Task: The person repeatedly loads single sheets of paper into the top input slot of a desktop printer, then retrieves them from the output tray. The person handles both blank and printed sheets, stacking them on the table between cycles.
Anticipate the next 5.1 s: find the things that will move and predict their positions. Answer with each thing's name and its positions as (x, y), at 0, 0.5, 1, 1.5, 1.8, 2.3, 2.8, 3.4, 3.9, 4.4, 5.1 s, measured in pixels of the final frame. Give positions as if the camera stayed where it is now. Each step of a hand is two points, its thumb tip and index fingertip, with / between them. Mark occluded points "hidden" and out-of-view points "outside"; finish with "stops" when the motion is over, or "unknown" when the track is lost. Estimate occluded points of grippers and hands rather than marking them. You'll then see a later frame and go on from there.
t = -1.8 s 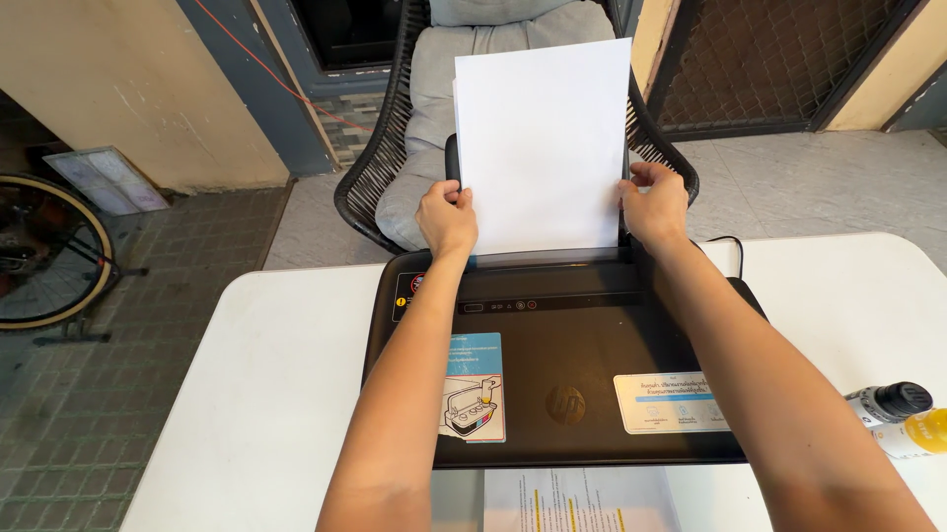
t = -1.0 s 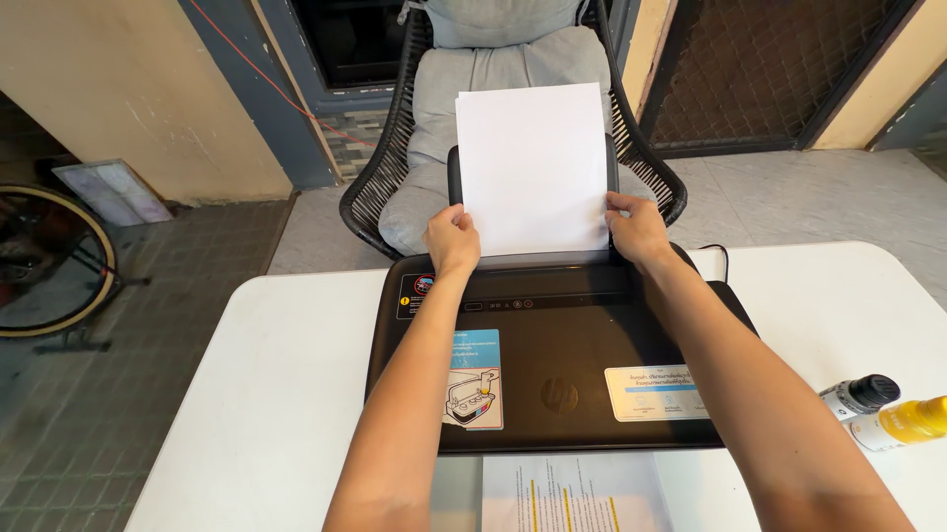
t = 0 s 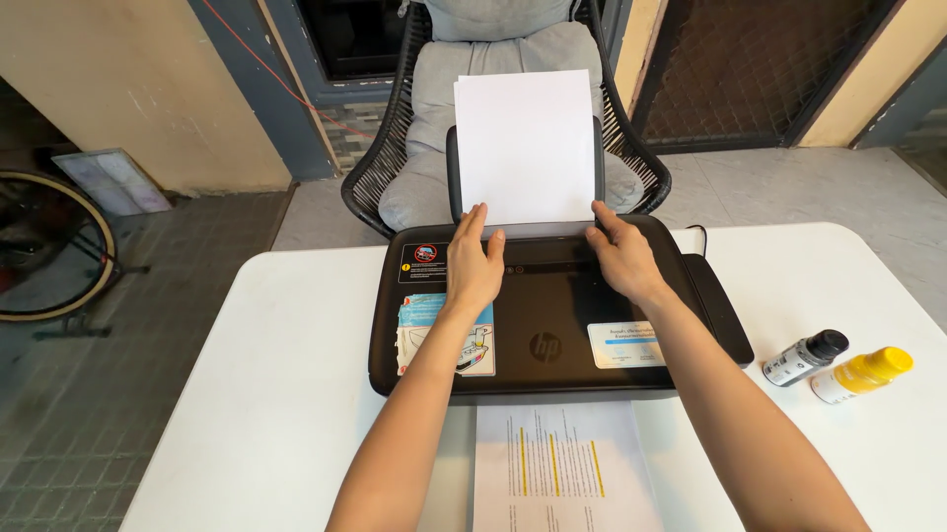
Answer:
printed sheet with long yellow highlights: (562, 494) (562, 494) (562, 494) (562, 494) (562, 494) (562, 494) (562, 494) (575, 467) (586, 466) (593, 468) (605, 484)
left hand: (499, 232)/(480, 205) (508, 274)/(490, 239) (512, 314)/(495, 277) (518, 352)/(500, 312) (519, 374)/(500, 330) (522, 423)/(509, 378) (532, 467)/(513, 419) (536, 484)/(493, 439) (533, 479)/(490, 436) stops
right hand: (590, 229)/(596, 201) (594, 267)/(600, 236) (603, 302)/(605, 266) (609, 333)/(610, 294) (610, 354)/(612, 313) (614, 400)/(613, 353) (599, 460)/(604, 414) (613, 460)/(646, 415) (652, 429)/(664, 438) (659, 430)/(676, 440) (675, 431)/(670, 450)

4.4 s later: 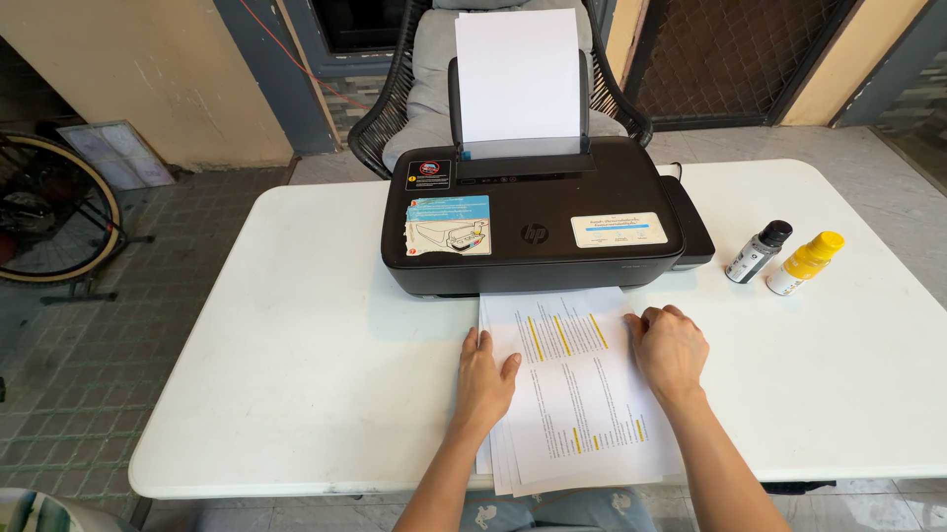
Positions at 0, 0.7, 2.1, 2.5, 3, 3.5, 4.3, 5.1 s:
printed sheet with long yellow highlights: (573, 369) (583, 377) (560, 236) (558, 137) (544, 45) (532, 37) (517, 100) (517, 96)
left hand: (517, 358)/(482, 334) (518, 351)/(484, 335) (488, 256)/(483, 243) (474, 153)/(471, 148) (465, 58)/(464, 58) (459, 49)/(457, 48) (460, 108)/(457, 106) (483, 116)/(465, 100)
right hand: (629, 317)/(643, 328) (640, 306)/(636, 326) (639, 233)/(637, 228) (639, 140)/(637, 145) (617, 56)/(613, 67) (602, 41)/(598, 49) (575, 119)/(586, 112) (566, 123)/(582, 103)

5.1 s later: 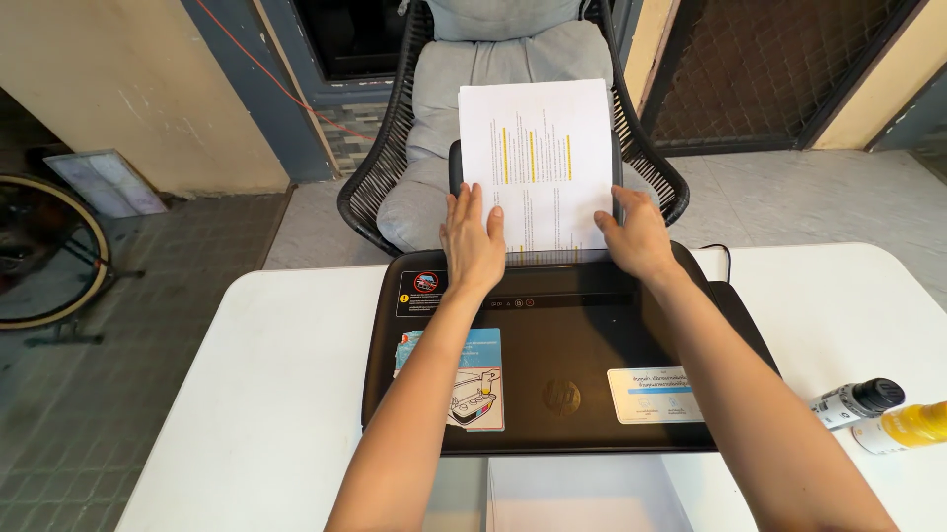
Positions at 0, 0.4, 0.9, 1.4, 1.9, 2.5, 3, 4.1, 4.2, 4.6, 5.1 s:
blank white paper sheet: (583, 497) (583, 497) (583, 497) (583, 497) (583, 497) (583, 497) (583, 497) (583, 497) (583, 497) (583, 497) (601, 506)
left hand: (496, 211)/(473, 187) (514, 235)/(479, 201) (510, 262)/(493, 223) (516, 291)/(498, 246) (525, 337)/(507, 288) (539, 388)/(522, 335) (545, 441)/(522, 380) outside/(522, 502) outside/(520, 508) outside/(520, 511) outside/(512, 507)
right hand: (599, 215)/(617, 188) (589, 239)/(613, 204) (605, 262)/(613, 227) (617, 286)/(619, 250) (626, 330)/(625, 289) (630, 377)/(628, 333) (636, 423)/(634, 375) outside/(651, 488) outside/(659, 496) outside/(701, 498) outside

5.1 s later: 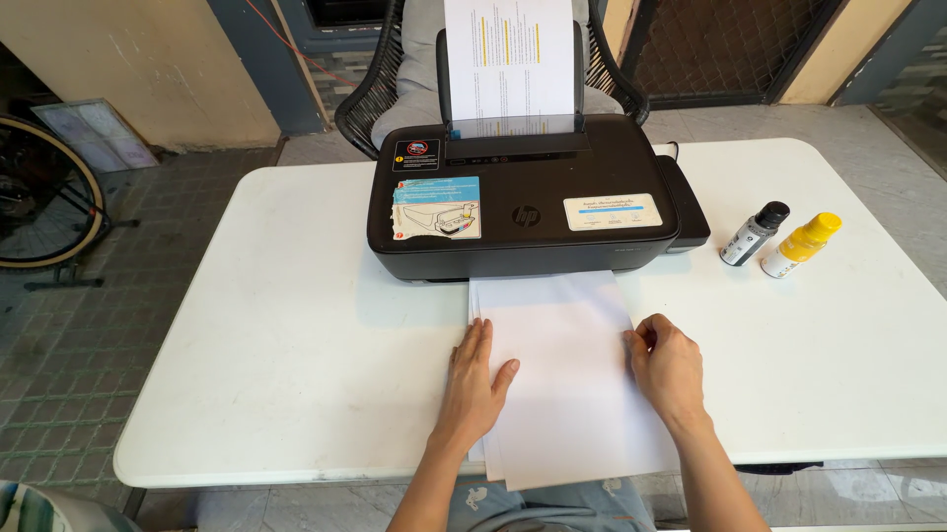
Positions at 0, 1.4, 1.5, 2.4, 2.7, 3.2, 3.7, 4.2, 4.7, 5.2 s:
blank white paper sheet: (564, 369) (552, 167) (548, 149) (538, 5) (529, 1) (517, 61) (511, 76) stops
left hand: (514, 361)/(484, 323) (475, 195)/(463, 180) (469, 177)/(459, 164) (456, 35)/(454, 34) (454, 31)/(451, 32) (450, 91)/(445, 91) (453, 98)/(448, 92) (473, 99)/(454, 81) (492, 119)/(470, 98) (498, 140)/(476, 116)
right hand: (629, 336)/(640, 345) (634, 185)/(627, 191) (631, 164)/(625, 170) (609, 41)/(604, 52) (596, 41)/(591, 50) (575, 106)/(576, 110) (575, 118)/(574, 112) (567, 110)/(576, 97) (565, 125)/(580, 109) (569, 146)/(580, 127)

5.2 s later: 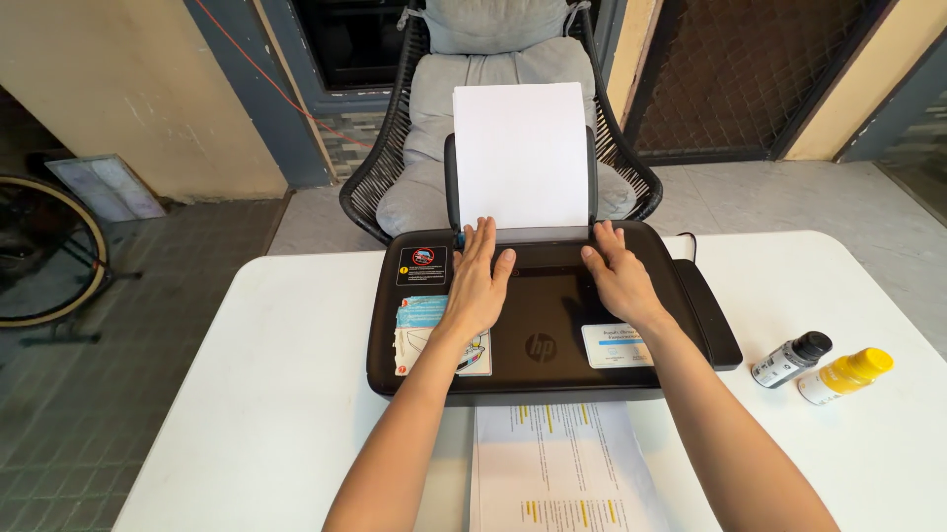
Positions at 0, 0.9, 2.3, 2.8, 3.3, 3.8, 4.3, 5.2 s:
printed sheet with short yellow highlights: (559, 491) (559, 491) (559, 491) (559, 491) (559, 491) (579, 479) (585, 480) (600, 490)
left hand: (511, 251)/(486, 218) (521, 315)/(513, 275) (525, 418)/(519, 368) (533, 462)/(524, 409) (535, 500)/(500, 445) (532, 504)/(482, 454) (527, 498)/(484, 456) (529, 497)/(496, 472)
right hand: (587, 251)/(598, 226) (600, 306)/(601, 276) (617, 393)/(614, 354) (617, 441)/(612, 401) (605, 474)/(618, 432) (628, 482)/(657, 431) (649, 461)/(662, 467) (674, 464)/(677, 471)

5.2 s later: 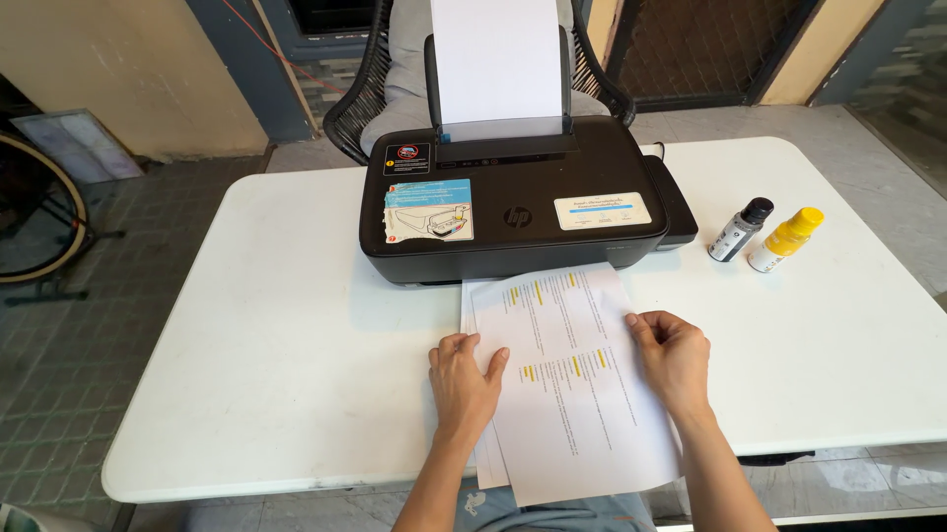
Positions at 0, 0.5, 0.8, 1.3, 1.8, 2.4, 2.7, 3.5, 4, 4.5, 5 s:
printed sheet with short yellow highlights: (573, 377) (577, 360) (568, 330) (544, 244) (528, 134) (510, 51) (506, 11) (501, 65) (501, 76) (498, 75) (496, 68)
left hand: (505, 354)/(477, 340) (506, 347)/(479, 336) (496, 341)/(496, 337) (471, 261)/(469, 253) (460, 158)/(453, 155) (439, 67)/(435, 69) (431, 23)/(428, 26) (436, 80)/(434, 80) (437, 99)/(435, 95) (441, 104)/(432, 93) (472, 105)/(450, 84)
right hand: (629, 318)/(633, 327) (657, 306)/(652, 313) (657, 284)/(649, 288) (626, 237)/(631, 223) (614, 131)/(614, 129) (587, 53)/(584, 56) (587, 18)/(584, 24) (569, 67)/(565, 74) (566, 102)/(568, 92) (570, 105)/(571, 94) (554, 103)/(568, 85)

